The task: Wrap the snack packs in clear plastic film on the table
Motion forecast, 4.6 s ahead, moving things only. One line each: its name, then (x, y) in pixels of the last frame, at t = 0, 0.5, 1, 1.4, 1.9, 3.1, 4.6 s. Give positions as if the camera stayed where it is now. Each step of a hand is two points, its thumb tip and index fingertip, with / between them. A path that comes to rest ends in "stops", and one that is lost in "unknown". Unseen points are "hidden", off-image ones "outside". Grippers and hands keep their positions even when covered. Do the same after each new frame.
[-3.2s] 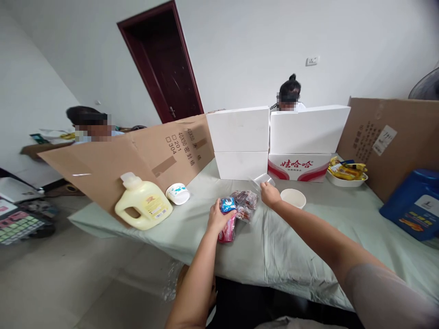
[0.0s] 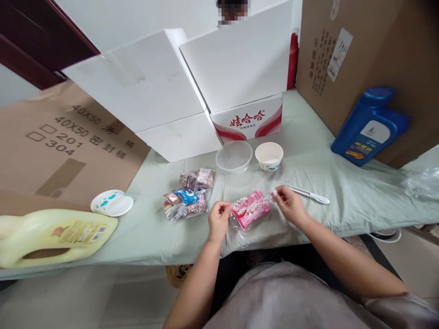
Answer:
pink snack packs: (250, 209) (255, 208) (256, 222) (229, 209) (234, 161) stops
clear plastic film: (250, 222) (255, 204) (260, 204) (254, 214) (251, 212) (256, 212) (257, 213)
left hand: (231, 204)/(229, 206) (248, 202)/(247, 200) (258, 228)/(257, 202) (230, 208)/(228, 188) (232, 140)/(225, 142) (266, 214)/(262, 196) (235, 215)/(235, 207)
right hand: (271, 193)/(271, 196) (272, 209)/(266, 209) (275, 195)/(270, 188) (278, 195)/(271, 191) (276, 194)/(271, 191) (268, 195)/(268, 189) (274, 200)/(279, 184)

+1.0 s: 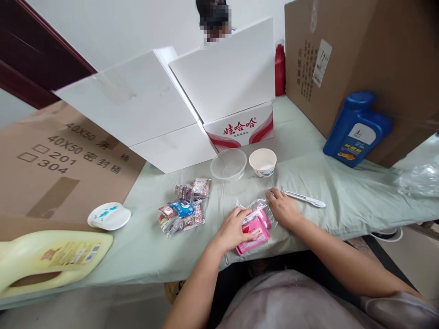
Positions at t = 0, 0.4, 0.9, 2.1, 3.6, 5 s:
pink snack packs: (254, 231) (226, 219) (228, 170) stops
clear plastic film: (257, 212) (252, 222) (249, 220) (254, 220) (254, 222) (254, 212)
left hand: (256, 237)/(254, 210) (226, 218)/(223, 198) (225, 149)/(218, 152) (264, 222)/(259, 203) (233, 225)/(233, 217) (226, 214)/(229, 209)
right hand: (272, 201)/(267, 195) (275, 201)/(268, 197) (273, 201)/(268, 197) (265, 202)/(264, 196) (271, 207)/(275, 190) (278, 199)/(275, 199)

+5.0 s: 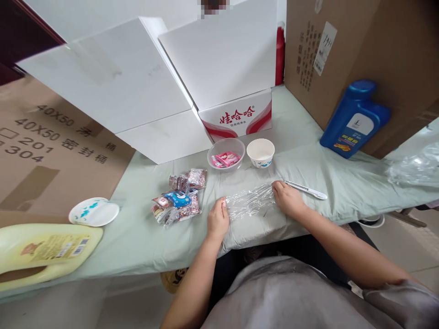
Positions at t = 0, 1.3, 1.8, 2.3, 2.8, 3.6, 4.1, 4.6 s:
clear plastic film: (251, 202) (244, 205) (247, 203) (246, 202) (246, 204) (241, 212) (260, 216) (257, 215)
left hand: (223, 204)/(227, 200) (273, 205)/(274, 204) (274, 207)/(276, 207) (276, 209)/(278, 207) (276, 210)/(279, 209) (272, 210)/(275, 209) (264, 206)/(263, 206) (235, 238)/(233, 237)
right hand: (275, 189)/(272, 189) (264, 190)/(266, 187) (266, 173)/(275, 175) (252, 192)/(258, 188) (266, 191)/(270, 185) (262, 178)/(264, 187) (277, 200)/(275, 205) (296, 234)/(290, 239)

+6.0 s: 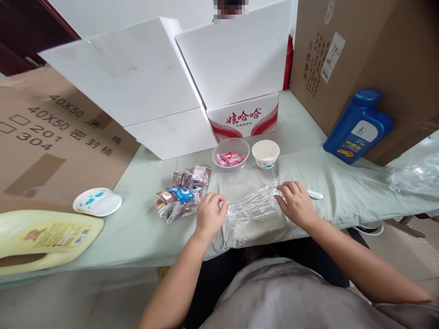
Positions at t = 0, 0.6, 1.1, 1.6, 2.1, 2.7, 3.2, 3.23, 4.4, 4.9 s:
white utility knife: (312, 194) (312, 194) (312, 194) (312, 194) (312, 194) (312, 194) (312, 194) (312, 194) (312, 194) (300, 190)
clear plastic film: (252, 205) (256, 212) (257, 214) (257, 211) (263, 208) (263, 204) (259, 198) (259, 199) (252, 208) (259, 160)
left hand: (227, 202)/(227, 201) (234, 240)/(238, 237) (224, 236)/(226, 239) (224, 216)/(223, 214) (261, 226)/(262, 210) (267, 236)/(270, 215) (265, 234)/(269, 218) (262, 231)/(266, 217) (252, 216)/(244, 199) (242, 209)/(242, 204)
right hand: (275, 195)/(275, 189) (278, 234)/(268, 201) (289, 229)/(279, 211) (287, 201)/(286, 202) (290, 209)/(295, 211) (253, 190)/(255, 190) (260, 213)/(253, 199) (263, 220)/(254, 203) (253, 209)/(251, 204) (264, 157)/(262, 152)

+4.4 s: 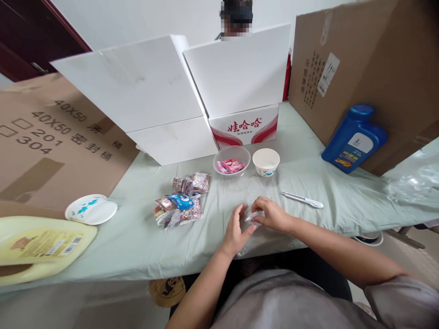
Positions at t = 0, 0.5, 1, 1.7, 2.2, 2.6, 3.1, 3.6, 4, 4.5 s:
blue and red snack packs: (181, 201) (181, 201) (181, 201) (193, 188) (255, 208) (251, 210) (256, 211) (240, 217) (237, 216) (250, 212)
white utility knife: (303, 199) (298, 197) (293, 196) (296, 198) (298, 198) (266, 208) (311, 200) stops
clear plastic film: (252, 217) (259, 169) (266, 161) (266, 161) hidden hidden hidden hidden hidden hidden
clear plastic film: hidden hidden hidden (193, 190) (256, 208) (252, 210) (256, 210) (240, 222) (240, 213) (246, 228)
left hand: (253, 225)/(245, 207) (242, 218)/(242, 212) (239, 224)/(242, 221) (183, 192)/(184, 188) (256, 213)/(251, 198) (252, 220)/(239, 198) (246, 212)/(245, 215) (217, 223)/(211, 213) (224, 220)/(230, 215) (248, 226)/(252, 207)
right hand: (254, 218)/(252, 213) (265, 166)/(263, 161) (289, 195)/(288, 192) (299, 203)/(297, 196) (303, 201)/(298, 198) (275, 210)/(266, 208) (269, 217)/(266, 201) (281, 202)/(280, 202) (249, 227)/(240, 223) (256, 229)/(252, 198)

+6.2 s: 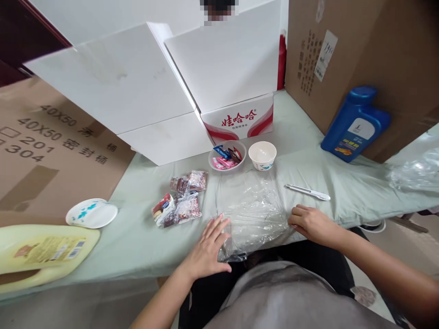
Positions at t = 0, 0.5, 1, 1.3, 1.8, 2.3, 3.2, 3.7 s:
clear plastic film: (252, 215) (248, 213) (241, 211) (243, 209) (247, 208) (248, 210) (246, 204) (255, 216)
left hand: (230, 266)/(230, 240) (219, 221)/(225, 223) (214, 217)/(205, 208) (213, 215)/(203, 206) (241, 220)/(240, 203) (227, 234)/(227, 223) (216, 206)/(217, 202) (264, 235)/(270, 222)
right hand: (293, 223)/(293, 228) (280, 208)/(279, 209) (267, 195)/(267, 186) (270, 195)/(269, 190) (274, 195)/(274, 188) (275, 223)/(269, 214) (274, 193)/(274, 191) (276, 216)/(274, 212)

